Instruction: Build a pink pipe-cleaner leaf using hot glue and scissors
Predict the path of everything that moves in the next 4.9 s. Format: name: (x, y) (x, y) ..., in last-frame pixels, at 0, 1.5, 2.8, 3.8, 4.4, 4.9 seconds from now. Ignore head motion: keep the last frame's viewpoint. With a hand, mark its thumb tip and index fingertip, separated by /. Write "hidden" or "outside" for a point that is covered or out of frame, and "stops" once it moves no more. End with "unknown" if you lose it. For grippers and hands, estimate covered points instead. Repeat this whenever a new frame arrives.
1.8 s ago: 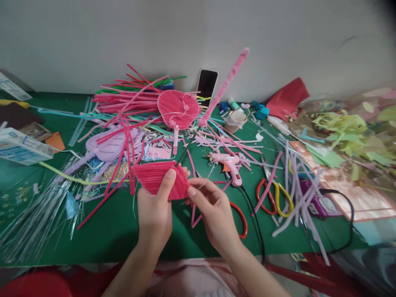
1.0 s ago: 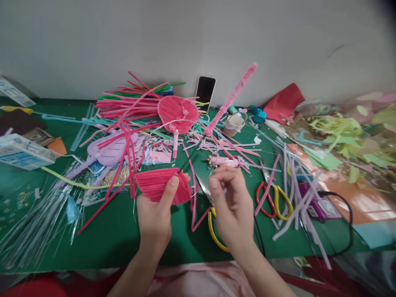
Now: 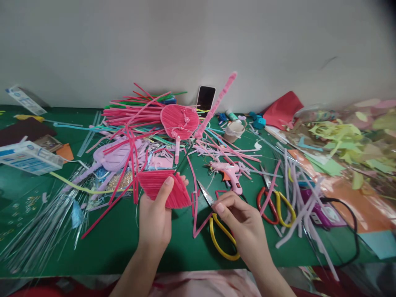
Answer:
pink pipe-cleaner leaf on wire frame with handle: (165, 188) (138, 186) (152, 187) (163, 190) (167, 193) (167, 192)
left hand: (172, 174)/(174, 174) (143, 172)/(144, 171) (157, 173)/(157, 172) (169, 175)/(171, 176) (176, 179)/(177, 180) (175, 178)/(178, 179)
right hand: (215, 202)/(216, 214) (228, 186)/(232, 190) (223, 190)/(222, 189) (187, 205)/(181, 206) (189, 202)/(190, 206) (189, 198)/(187, 200)

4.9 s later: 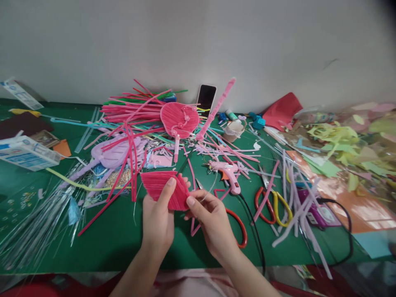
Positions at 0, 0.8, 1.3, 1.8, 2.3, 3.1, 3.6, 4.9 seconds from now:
pink pipe-cleaner leaf on wire frame with handle: (166, 190) (168, 191) (170, 191) (173, 193) (160, 184) (162, 164) (175, 162) (172, 170)
pink hot glue gun: (227, 172) (227, 172) (227, 172) (227, 172) (227, 172) (227, 172) (227, 172) (207, 174)
left hand: (174, 176)/(177, 177) (180, 179)/(181, 182) (183, 181)/(185, 181) (184, 184)/(185, 184) (161, 169)/(170, 172) (160, 147)/(163, 154) (168, 160)/(169, 158) (169, 163)/(169, 163)
right hand: (188, 196)/(186, 198) (188, 194)/(188, 200) (190, 192)/(191, 194) (192, 191)/(192, 195) (216, 185)/(207, 177) (187, 250)/(173, 234) (217, 190)/(216, 191) (201, 180)/(210, 178)

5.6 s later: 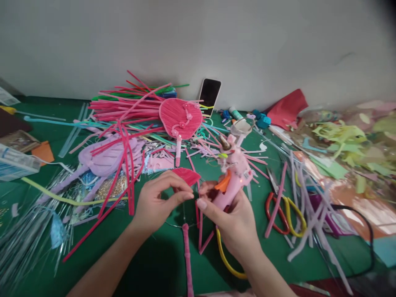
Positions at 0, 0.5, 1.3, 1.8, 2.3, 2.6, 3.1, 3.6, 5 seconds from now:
pink hot glue gun: (235, 169) (226, 174) (268, 166) (262, 170) (257, 174) (253, 175) (252, 179) (252, 178) (198, 185)
hot-pink pipe cleaner: (129, 172) (129, 172) (129, 172) (129, 172) (129, 172) (129, 172) (127, 173) (100, 129) (137, 228)
left hand: (193, 193)/(191, 195) (196, 198)/(193, 200) (181, 185)/(188, 188) (118, 168)/(114, 174) (113, 158)/(114, 161) (139, 136)/(138, 131) (151, 130)/(149, 128) (104, 66)/(106, 75) (141, 188)/(149, 201)
right hand: (198, 199)/(206, 190) (197, 201)/(208, 196) (232, 179)/(238, 181) unknown

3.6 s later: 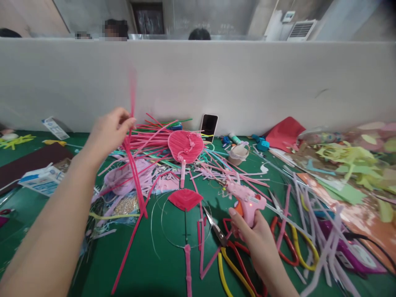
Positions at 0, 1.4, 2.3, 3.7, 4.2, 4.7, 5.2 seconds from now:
pink hot glue gun: (247, 199) (202, 206) (202, 206) (206, 208) (208, 209) (203, 207) (204, 207)
hot-pink pipe cleaner: (131, 161) (146, 243) (146, 246) (161, 245) stops
left hand: (136, 121)/(136, 125) (151, 205)/(157, 218) (152, 207)/(157, 218) (163, 218)/(167, 220) stops
right hand: (230, 207)/(240, 219) (204, 217)/(208, 214) (205, 218)/(207, 215) (207, 219)/(212, 215) (210, 221)/(212, 220) (205, 218)/(208, 218) (206, 219)/(209, 218)

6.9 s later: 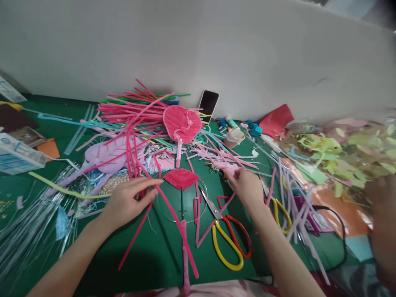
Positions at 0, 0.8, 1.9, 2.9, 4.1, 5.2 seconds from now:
hot-pink pipe cleaner: (174, 214) (222, 235) (220, 214) hidden (232, 236) (231, 234)
left hand: (158, 190)/(163, 185) (166, 170)/(166, 169) (175, 177)/(177, 171) (178, 182)/(177, 172) (179, 178)/(177, 172) (179, 178)/(178, 173)
right hand: (225, 169)/(233, 175) (200, 197)/(190, 188) (190, 197)/(188, 200) (190, 197)/(187, 198) (193, 196)/(187, 198) (195, 199)/(177, 189)

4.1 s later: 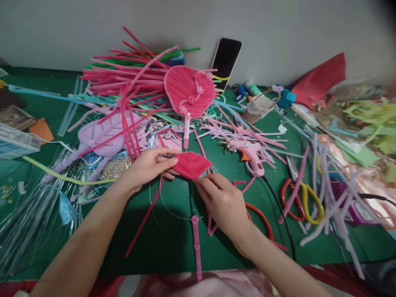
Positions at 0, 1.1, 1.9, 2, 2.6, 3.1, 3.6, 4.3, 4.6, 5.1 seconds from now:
hot-pink pipe cleaner: (252, 230) (251, 228) (247, 216) stops
left hand: (185, 162)/(184, 155) (185, 162)/(184, 155) (184, 163)/(184, 154) (184, 165)/(184, 155) (183, 171)/(185, 154) (184, 171)/(186, 155) (183, 161)/(184, 158) (182, 172)/(185, 158) (183, 171)/(185, 159) (185, 171)/(184, 158)
right hand: (203, 183)/(196, 184) (205, 185)/(184, 173) (200, 184)/(182, 172) stops

